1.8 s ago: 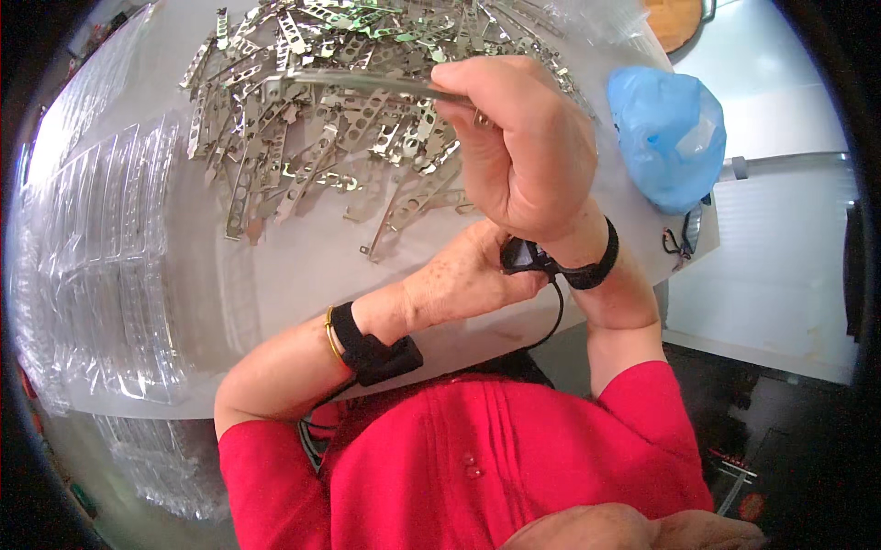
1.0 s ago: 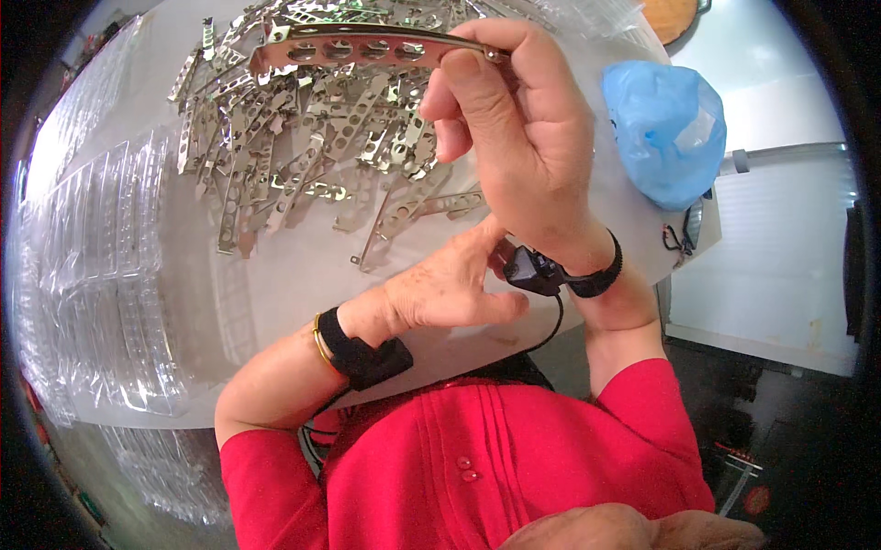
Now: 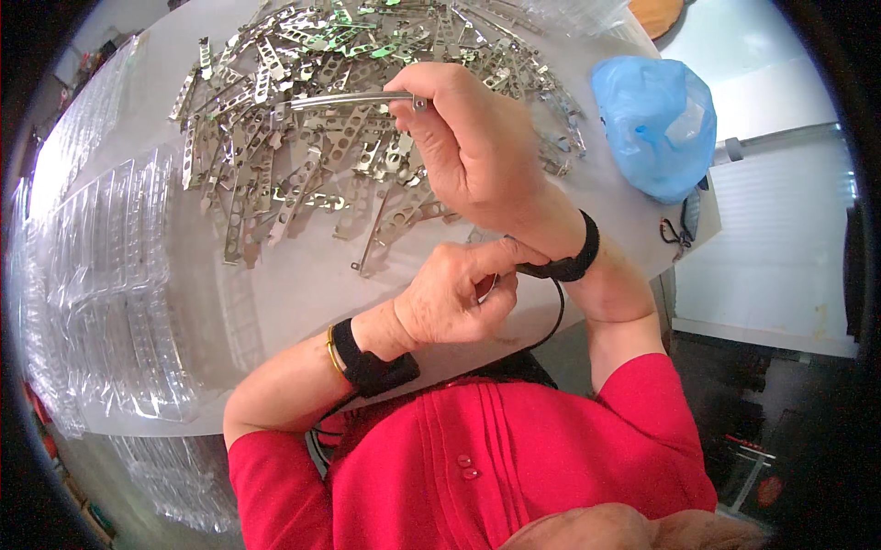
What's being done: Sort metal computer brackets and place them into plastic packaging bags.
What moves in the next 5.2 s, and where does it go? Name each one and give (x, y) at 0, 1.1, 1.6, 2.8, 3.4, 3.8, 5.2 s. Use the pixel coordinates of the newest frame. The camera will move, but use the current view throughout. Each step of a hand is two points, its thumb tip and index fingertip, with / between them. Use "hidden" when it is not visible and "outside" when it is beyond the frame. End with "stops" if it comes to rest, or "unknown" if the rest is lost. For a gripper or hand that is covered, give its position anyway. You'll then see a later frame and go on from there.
perforated metal bracket: (355, 99) (344, 122) (365, 144) (367, 133) (367, 157) (346, 145) (364, 165)
left hand: (499, 289)/(536, 262) (310, 155)/(335, 132) (341, 147)/(354, 134) (343, 148)/(363, 148) (359, 166)/(377, 180) (342, 152)/(361, 163) (363, 169)/(383, 181)
right hand: (394, 112)/(402, 91) (379, 114)/(378, 111) (400, 133)/(398, 134) (403, 102)/(392, 96) (384, 120)/(378, 116) (419, 117)/(439, 114) (370, 139)/(376, 130)

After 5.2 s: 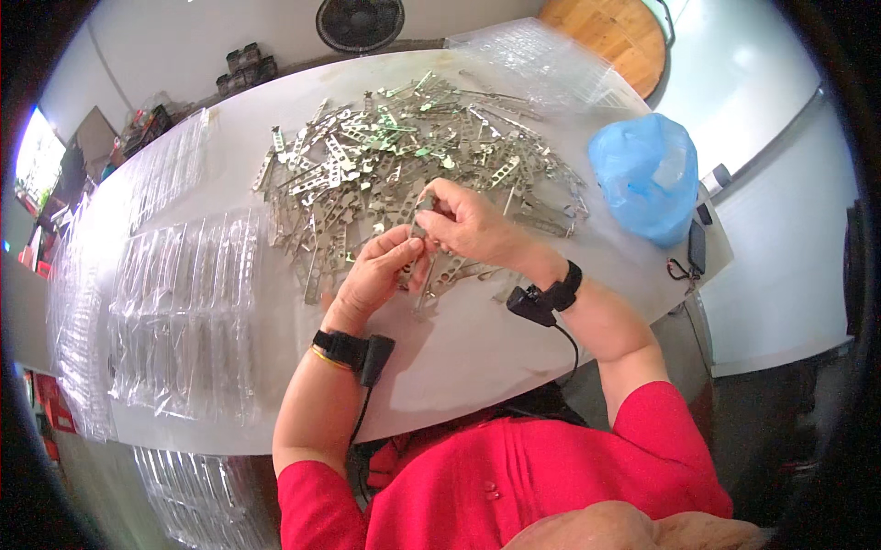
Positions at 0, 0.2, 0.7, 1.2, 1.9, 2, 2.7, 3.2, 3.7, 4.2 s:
perforated metal bracket: (417, 234) (395, 227) (392, 224) (387, 218) (412, 229) (411, 230) (421, 233) (409, 240) (401, 224) (399, 228)
left hand: (416, 238)/(431, 247) (398, 230)/(411, 236) (390, 226)/(402, 233) (386, 224)/(395, 225) (417, 233)/(428, 243) (417, 234)/(427, 245) (411, 228)/(432, 238) (418, 240)/(421, 250) (401, 231)/(407, 240) (406, 236)/(410, 245)
right hand: (421, 214)/(425, 208) (436, 193)/(437, 178) (446, 481)/(432, 473) (399, 352)/(378, 340) (422, 210)/(418, 192) (421, 208)/(414, 190) (431, 196)/(427, 197) (413, 209)/(412, 207) (646, 134)/(643, 134) (628, 167)/(628, 161)

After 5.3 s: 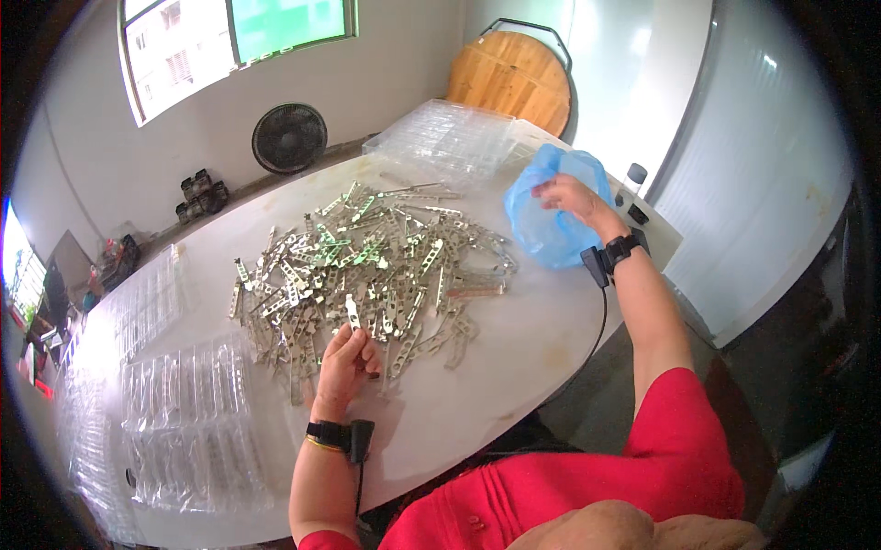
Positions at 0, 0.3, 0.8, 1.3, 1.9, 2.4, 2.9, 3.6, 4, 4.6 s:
perforated metal bracket: (355, 324) (349, 332) (353, 328) (360, 324) (361, 323) (359, 324) (373, 339) (354, 326) stops
clear plastic packaging bag: hidden hidden hidden hidden (546, 229) (541, 213) (409, 307) (407, 319) stops
clear plastic packaging bag: hidden hidden hidden hidden hidden hidden (455, 309) (551, 275) (569, 189) hidden
left hand: (361, 330)/(364, 338) (360, 331)/(365, 338) (362, 330)/(367, 337) (365, 328)/(369, 335) (365, 326)/(369, 334) (363, 328)/(368, 335) (372, 335)/(383, 339) (357, 330)/(368, 334) stops
right hand: (542, 182)/(536, 184) (526, 227)/(530, 221) (533, 210)/(537, 213) (540, 213)/(545, 219) (550, 225)/(555, 229) (553, 194)/(548, 203) (437, 277)/(438, 283) (576, 238)/(580, 241) (580, 181)/(581, 182) (567, 178)/(567, 160)

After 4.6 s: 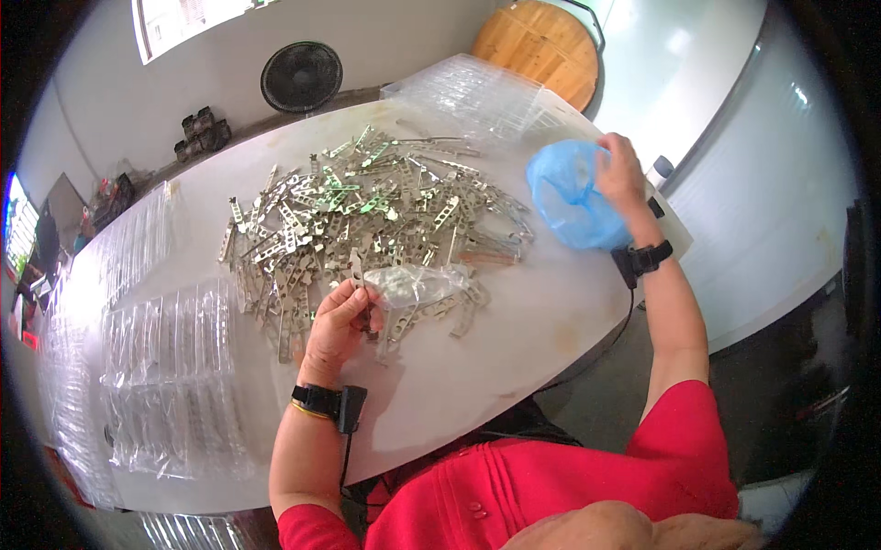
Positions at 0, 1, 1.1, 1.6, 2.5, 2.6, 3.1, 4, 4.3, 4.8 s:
perforated metal bracket: (359, 285) (337, 279) (334, 278) (337, 274) (330, 274) (332, 272) (357, 268) (358, 273) (365, 275) (369, 275)
clear plastic packaging bag: (417, 285) (377, 242) (374, 241) (361, 224) (375, 206) (374, 197) (576, 181) (656, 231) (653, 232) (605, 210)
left hand: (362, 289)/(373, 294) (335, 275)/(349, 274) (335, 275)/(347, 273) (332, 269)/(344, 270) (336, 274)/(346, 279) (338, 272)/(349, 277) (358, 270)/(366, 277) (359, 272)/(369, 277) (365, 274)/(377, 284) (373, 278)/(383, 284)
right hand: (597, 156)/(599, 137) (434, 251)/(428, 238) (419, 253)/(412, 245) (376, 213)/(375, 228) (401, 190)/(398, 209) (410, 181)/(404, 200) (547, 143)/(537, 152) (640, 202)/(643, 218) (636, 202)/(640, 223) (577, 196)/(592, 212)

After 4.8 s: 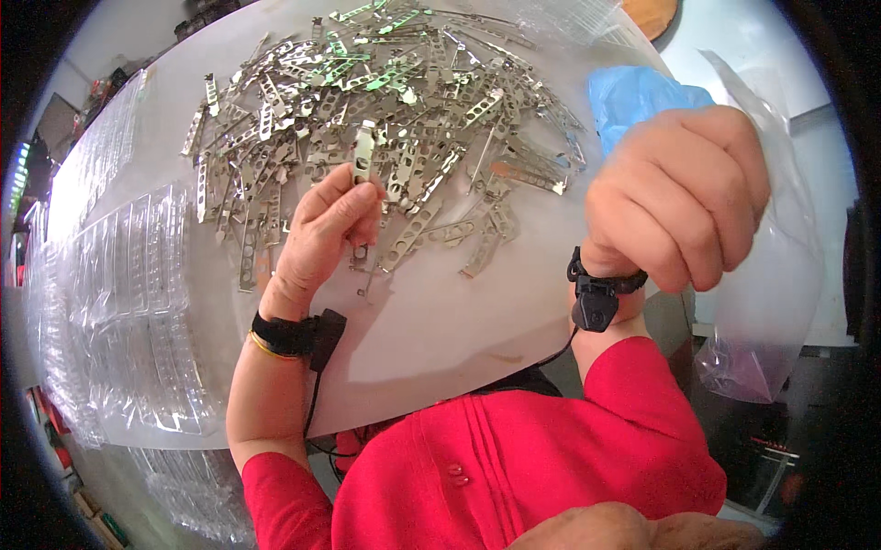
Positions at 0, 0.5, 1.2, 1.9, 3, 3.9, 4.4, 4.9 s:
perforated metal bracket: (362, 179) (525, 238) (561, 248) (551, 247) (547, 240) (518, 233) (524, 225) (510, 226)
clear plastic packaging bag: (778, 247) (776, 258) (789, 278) (770, 273) (767, 197) (720, 119) (743, 171) (723, 191)
left hand: (368, 184)/(380, 193) (534, 267)/(540, 260) (575, 280)/(551, 291) (555, 267)/(540, 281) (566, 288)/(567, 255) (541, 275)/(536, 253) (545, 238)/(527, 263) (521, 249)/(510, 260)
right hand: (756, 200)/(749, 226) (760, 220)/(751, 233) (766, 249)/(757, 271) (736, 252)/(731, 264) (716, 108)/(721, 147) (649, 40)/(662, 80) (674, 89)/(680, 126) (669, 132)/(663, 157)

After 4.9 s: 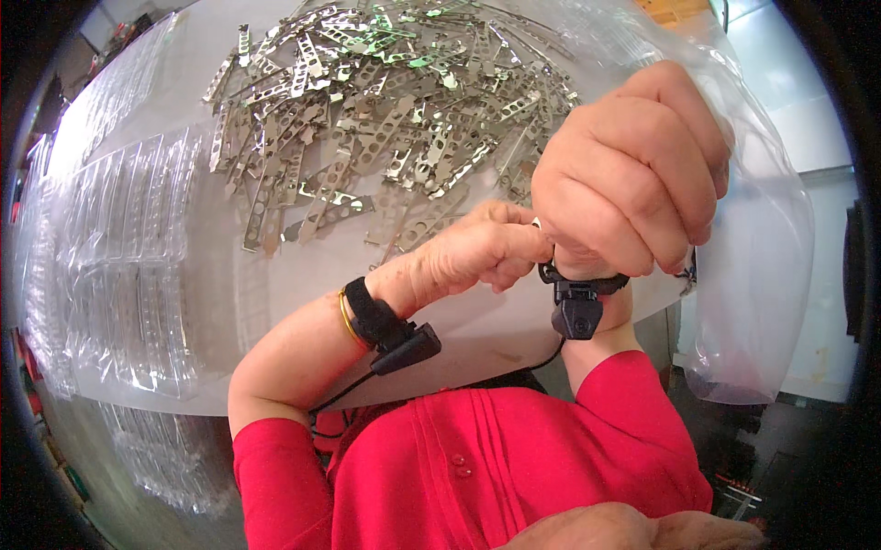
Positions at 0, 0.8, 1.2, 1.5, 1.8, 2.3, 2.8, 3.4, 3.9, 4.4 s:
perforated metal bracket: (537, 224) (545, 244) (538, 229) (528, 217) (499, 209) (450, 198) (545, 255) (533, 275) (530, 271) (524, 258)
clear plastic packaging bag: (760, 220) (755, 235) (692, 200) (417, 114) (418, 80) (451, 99) (439, 50) (372, 122) (387, 124) (400, 119)
left hand: (544, 249)/(531, 258) (551, 273)/(539, 277) (552, 256)/(546, 265) (540, 235)/(549, 255) (521, 205)/(539, 214) (469, 223)/(475, 222) (544, 264)/(536, 227) (525, 278)/(533, 229) (525, 270)/(530, 227) (523, 253)/(523, 212)
right hand: (727, 162)/(713, 183) (733, 168)/(714, 189) (669, 108)/(662, 148) (500, 81)/(486, 104) (417, 130)/(443, 117) (465, 69)/(481, 82) (443, 78)/(463, 87) (384, 81)/(402, 100) (394, 90)/(405, 108) (412, 77)/(427, 89)

